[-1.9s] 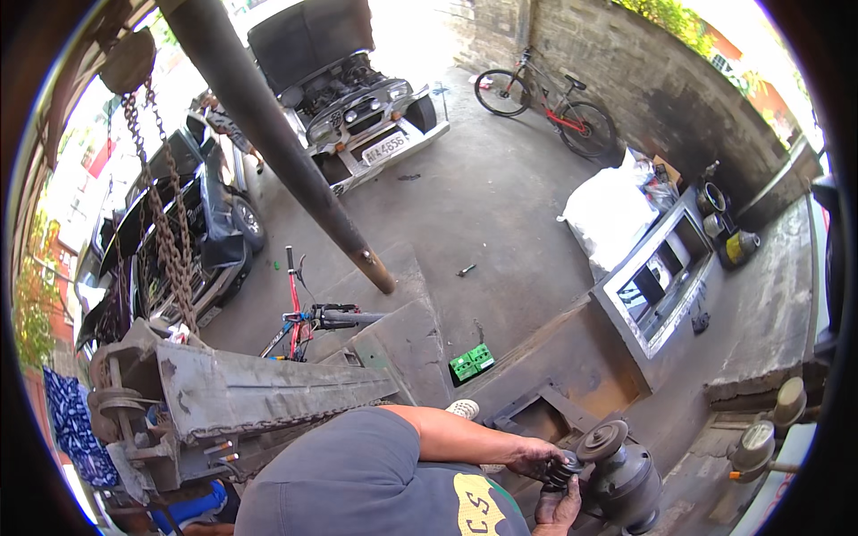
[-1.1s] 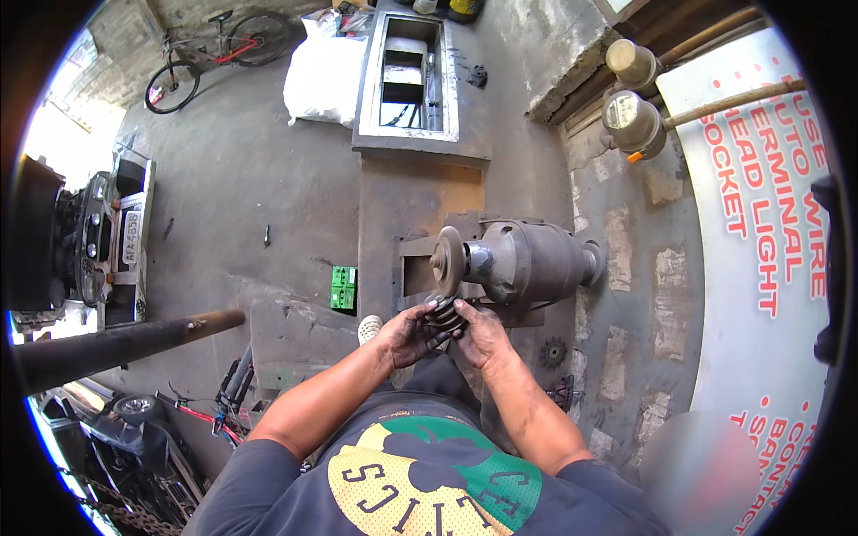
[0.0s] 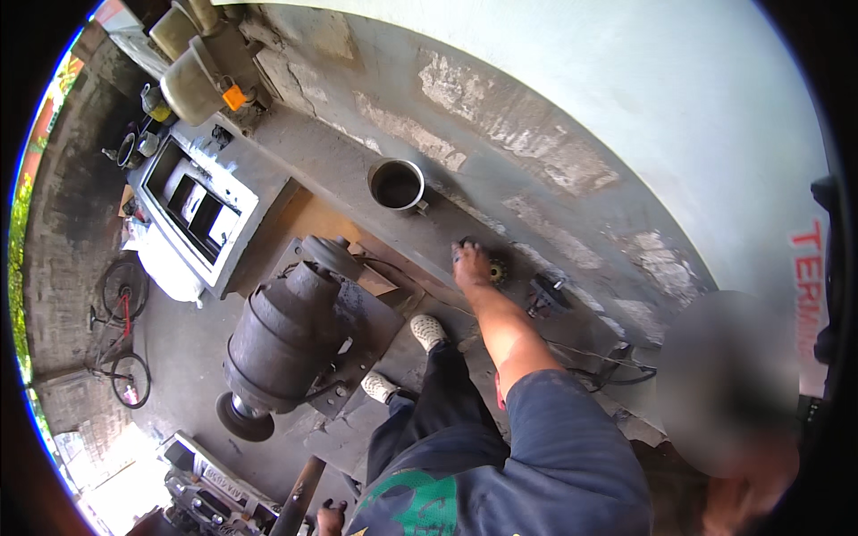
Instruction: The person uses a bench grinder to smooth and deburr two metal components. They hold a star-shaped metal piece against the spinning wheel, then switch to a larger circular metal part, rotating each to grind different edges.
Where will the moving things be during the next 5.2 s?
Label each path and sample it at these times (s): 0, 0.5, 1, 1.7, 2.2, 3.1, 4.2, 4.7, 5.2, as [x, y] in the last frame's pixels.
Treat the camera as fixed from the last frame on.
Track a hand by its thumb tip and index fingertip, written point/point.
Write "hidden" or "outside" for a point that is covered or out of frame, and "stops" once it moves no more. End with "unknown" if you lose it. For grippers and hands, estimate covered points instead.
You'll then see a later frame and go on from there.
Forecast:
star-shaped metal fan disc: [497, 271] [492, 273] [456, 318] [298, 440] [294, 436] [293, 431] [288, 439] [288, 447] [291, 435]
left hand: [341, 502]/[324, 496] [346, 466]/[331, 457] [359, 441]/[342, 424] [299, 423]/[303, 413] [292, 412]/[295, 411] [287, 423]/[291, 422] [288, 422]/[293, 416] [285, 434]/[291, 423] [285, 426]/[293, 417]
right hand: [454, 258]/[458, 245] [486, 283]/[511, 255] [463, 320]/[473, 300] [311, 426]/[302, 421] [300, 412]/[296, 410] [303, 394]/[297, 398] [293, 406]/[285, 411] [298, 412]/[290, 414] [306, 401]/[294, 405]

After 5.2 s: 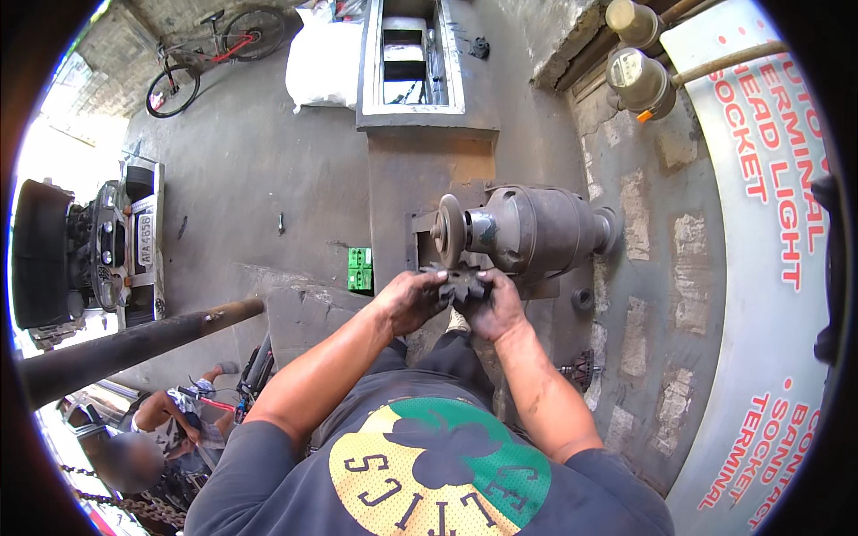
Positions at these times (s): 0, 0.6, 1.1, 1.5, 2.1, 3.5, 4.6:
star-shaped metal fan disc: [463, 285] [451, 318] [453, 284] [453, 296] [459, 287] stops
left hand: [444, 274]/[451, 274] [433, 316]/[443, 299] [431, 271]/[437, 270] [436, 298]/[444, 288] [436, 276]/[443, 274] stops
right hand: [482, 275]/[458, 267] [479, 307]/[455, 303] [472, 269]/[454, 263] [479, 288]/[463, 283] [477, 276]/[460, 267] [469, 269]/[458, 267] [472, 271]/[456, 264]

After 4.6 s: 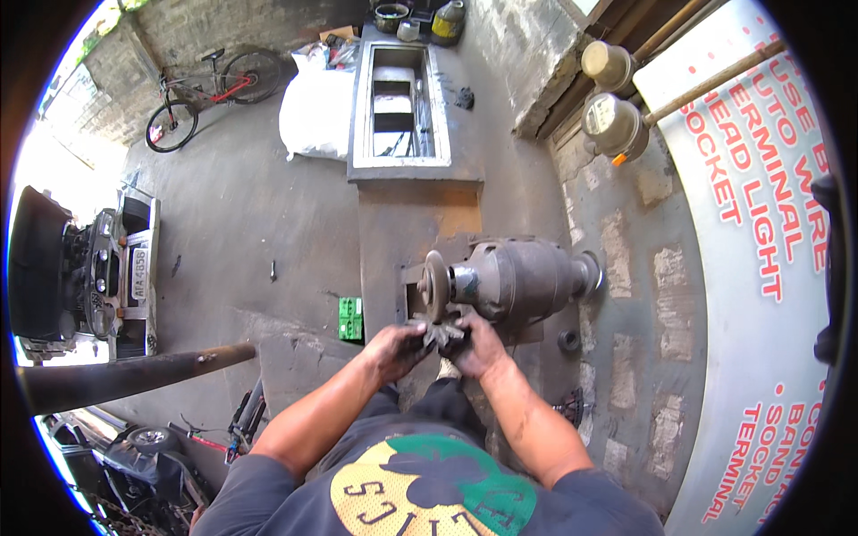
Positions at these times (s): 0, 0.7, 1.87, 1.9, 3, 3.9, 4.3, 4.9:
star-shaped metal fan disc: [442, 335] [445, 332] [440, 339] [439, 341] [445, 338] [447, 333] [435, 353] [433, 338]
left hand: [422, 327]/[430, 324] [421, 327]/[428, 323] [420, 327]/[430, 328] [420, 330]/[430, 330] [422, 331]/[431, 328] [424, 319]/[432, 320] [429, 363]/[431, 350] [432, 335]/[425, 333]
right hand: [458, 320]/[443, 314] [461, 320]/[446, 318] [460, 328]/[446, 327] [458, 331]/[446, 331] [459, 326]/[441, 320] [466, 322]/[454, 321] [450, 358]/[442, 346] [439, 323]/[455, 315]

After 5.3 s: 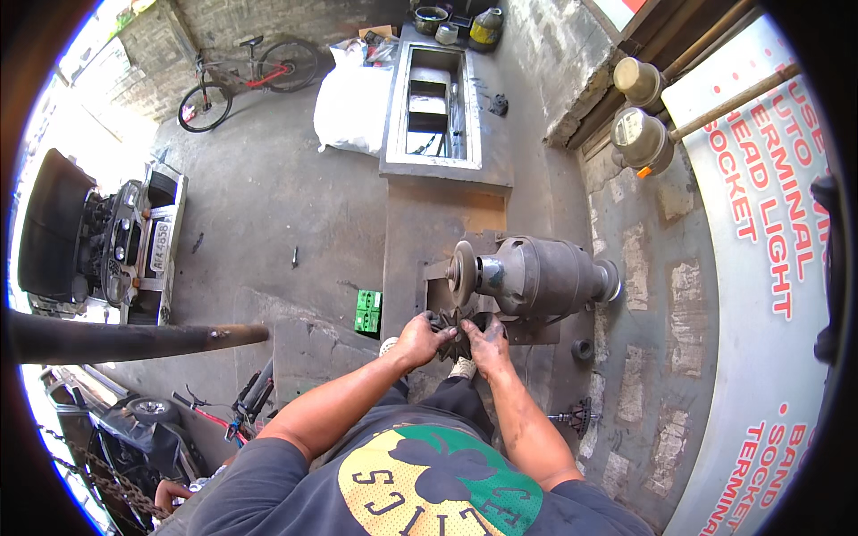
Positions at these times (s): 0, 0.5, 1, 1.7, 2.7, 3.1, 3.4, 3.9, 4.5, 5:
left hand: [454, 332]/[442, 324] [459, 334]/[455, 325] [453, 326]/[451, 327] [440, 331]/[447, 329] [443, 314]/[450, 314] [447, 317]/[449, 315] [446, 314]/[447, 313] [456, 334]/[455, 332] [451, 338]/[449, 331] [458, 337]/[461, 332]
right hand: [463, 320]/[477, 315] [467, 327]/[481, 319] [459, 314]/[474, 310] [470, 329]/[461, 323] [471, 311]/[465, 310] [478, 312]/[470, 310] [478, 309]/[471, 305] [469, 321]/[476, 312] [467, 324]/[470, 317] [473, 320]/[482, 310]

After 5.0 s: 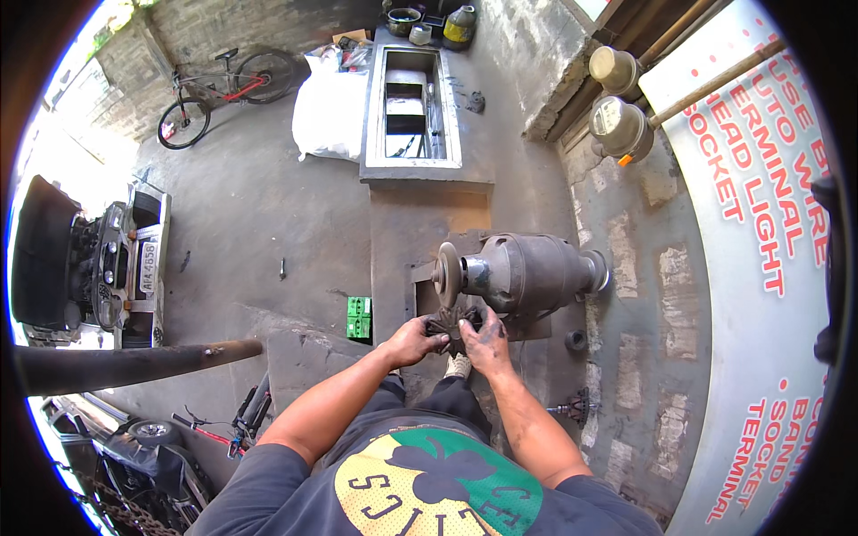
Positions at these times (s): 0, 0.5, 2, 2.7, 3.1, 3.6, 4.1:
left hand: [449, 339]/[453, 334] [440, 350]/[438, 338] [448, 338]/[441, 328] [449, 334]/[433, 325] [449, 333]/[441, 328] [454, 337]/[448, 331] [452, 337]/[438, 334]

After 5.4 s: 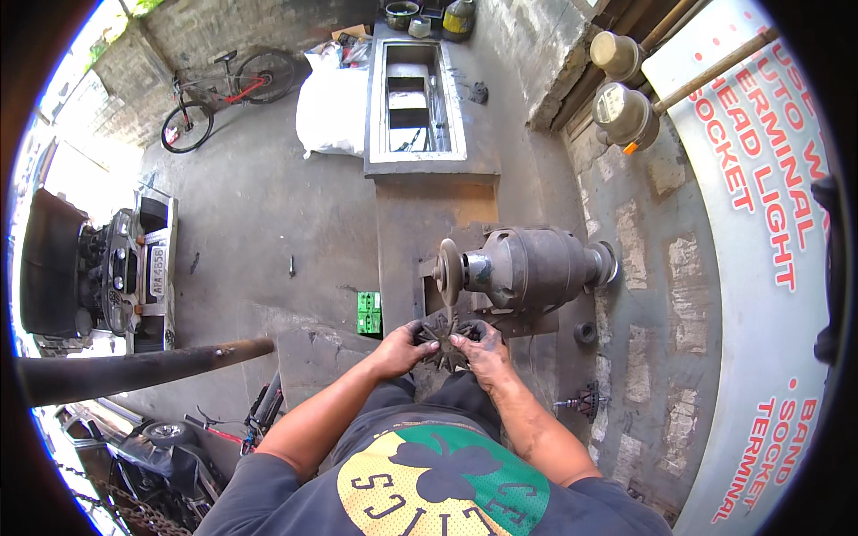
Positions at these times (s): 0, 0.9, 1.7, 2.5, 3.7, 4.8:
star-shaped metal fan disc: [445, 342] [452, 334] [452, 334] [453, 331] stops
right hand: [452, 337]/[454, 328] [459, 318]/[465, 313] [455, 324]/[468, 310] [461, 321]/[462, 313] stops

